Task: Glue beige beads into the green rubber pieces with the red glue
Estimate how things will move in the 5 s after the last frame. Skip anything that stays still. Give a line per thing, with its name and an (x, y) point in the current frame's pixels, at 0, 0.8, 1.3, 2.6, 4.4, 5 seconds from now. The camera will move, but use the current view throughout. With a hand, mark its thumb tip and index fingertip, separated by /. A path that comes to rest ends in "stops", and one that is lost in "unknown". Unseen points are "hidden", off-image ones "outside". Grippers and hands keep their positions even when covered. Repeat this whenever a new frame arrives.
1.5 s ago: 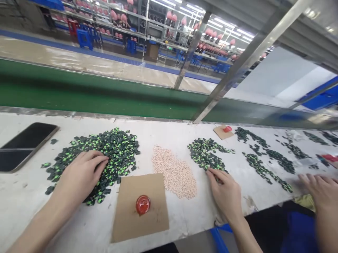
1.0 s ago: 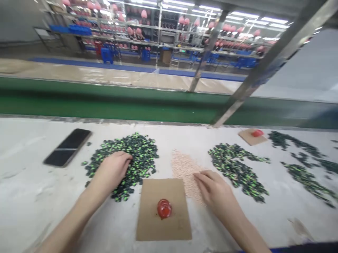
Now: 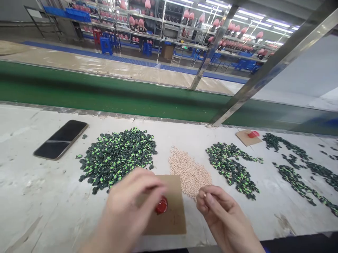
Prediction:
beige bead: (205, 195) (190, 208) (184, 216) (170, 210) hidden hidden
left hand: (156, 181)/(160, 186) (176, 215)/(191, 213) (173, 214)/(184, 224) (143, 209)/(151, 205) (156, 195)/(158, 191) (136, 166)/(135, 170)
right hand: (207, 193)/(203, 192) (192, 212)/(195, 208) (186, 219)/(187, 216) (174, 211)/(169, 214) unknown

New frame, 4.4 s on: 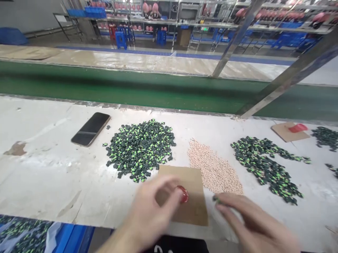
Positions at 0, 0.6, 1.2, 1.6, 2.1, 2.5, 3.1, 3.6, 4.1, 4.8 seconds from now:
green and black rubber piece: hidden hidden (158, 166) hidden hidden hidden (165, 197) (166, 194) (190, 210) (196, 224)
beige bead: hidden hidden hidden (226, 193) (213, 203) (202, 212) (191, 200) (190, 201) (202, 213) hidden
left hand: (177, 184)/(179, 180) (156, 155)/(154, 158) (161, 162)/(152, 165) (184, 179)/(182, 183) (198, 209)/(220, 210) (190, 206)/(202, 216) (167, 197)/(171, 197) (164, 194)/(171, 191) (190, 213)/(191, 210) (194, 220)/(197, 224)

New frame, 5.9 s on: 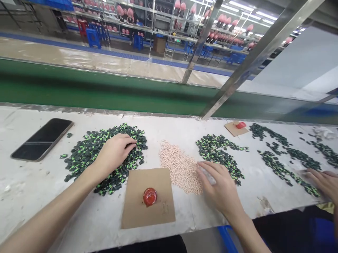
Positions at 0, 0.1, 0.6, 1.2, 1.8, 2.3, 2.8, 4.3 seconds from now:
green and black rubber piece: hidden hidden (126, 164) (154, 196) hidden hidden hidden (153, 218)
beige bead: hidden hidden hidden (182, 196) (172, 204) (162, 212) (155, 214) (161, 216)
left hand: (135, 145)/(137, 149) (133, 145)/(134, 147) (128, 159)/(129, 164) (150, 197)/(164, 192) (156, 212)/(167, 219) (153, 212)/(159, 227) (161, 213)/(154, 222) (155, 218)/(154, 214)
right hand: (198, 169)/(195, 165) (188, 171)/(185, 165) (188, 170)/(181, 170) (181, 194)/(184, 185) (168, 207)/(169, 188) (158, 214)/(164, 208) (159, 213)/(152, 223) (162, 214)/(161, 218)

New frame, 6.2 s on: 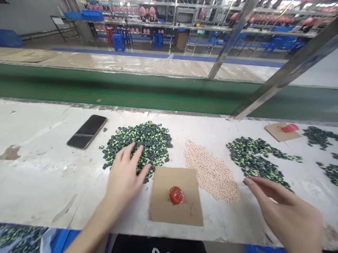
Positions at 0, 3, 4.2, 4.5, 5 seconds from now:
beige bead: hidden hidden hidden (192, 207) (184, 201)
left hand: (149, 163)/(145, 149) (193, 229)/(208, 240) (183, 224)/(180, 243) (164, 204)/(172, 200) (160, 202)/(164, 200)

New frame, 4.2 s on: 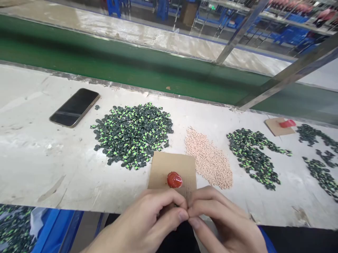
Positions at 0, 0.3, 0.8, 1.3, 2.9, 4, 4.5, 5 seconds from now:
green and black rubber piece: hidden (161, 186) (158, 184) (169, 192) hidden hidden hidden hidden
beige bead: hidden (192, 192) (183, 186) (196, 193) hidden hidden hidden hidden
green and black rubber piece: hidden hidden hidden hidden hidden (148, 136) (161, 165) hidden
beige bead: hidden hidden hidden hidden hidden hidden (218, 169) (210, 181)
left hand: (185, 210)/(182, 228) (164, 189)/(172, 185) (159, 186)/(163, 184) (169, 195)/(175, 190) (180, 153)/(181, 153) (154, 135)/(140, 142) (173, 168)/(167, 168) (197, 202)/(206, 195)
right hand: (188, 212)/(185, 221) (195, 194)/(191, 198) (187, 186)/(182, 189) (195, 191)/(193, 196) unknown

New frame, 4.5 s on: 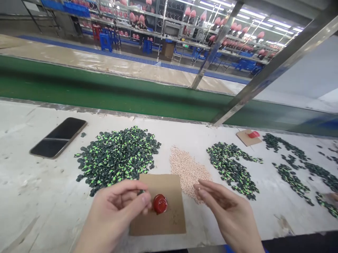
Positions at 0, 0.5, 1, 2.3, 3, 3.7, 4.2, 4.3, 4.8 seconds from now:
green and black rubber piece: (143, 192) hidden hidden (144, 207) (171, 230) (172, 238) (201, 192) (225, 185) hidden
beige bead: (199, 188) (191, 202) (180, 223) (170, 211) (178, 231) (175, 238) hidden hidden hidden
left hand: (153, 194)/(148, 194) (179, 227)/(189, 218) (190, 223)/(176, 232) (147, 210)/(147, 203) (172, 228)/(172, 226) (174, 233)/(172, 236) (138, 185)/(137, 172) (121, 169)/(121, 159) (118, 161)/(116, 162)
right hand: (200, 188)/(197, 185) (185, 219)/(183, 202) (180, 224)/(177, 228) (174, 212)/(168, 215) (179, 231)/(177, 232) (174, 238)/(170, 245) (212, 195)/(211, 195) (222, 188)/(221, 189) (201, 183)/(198, 175)

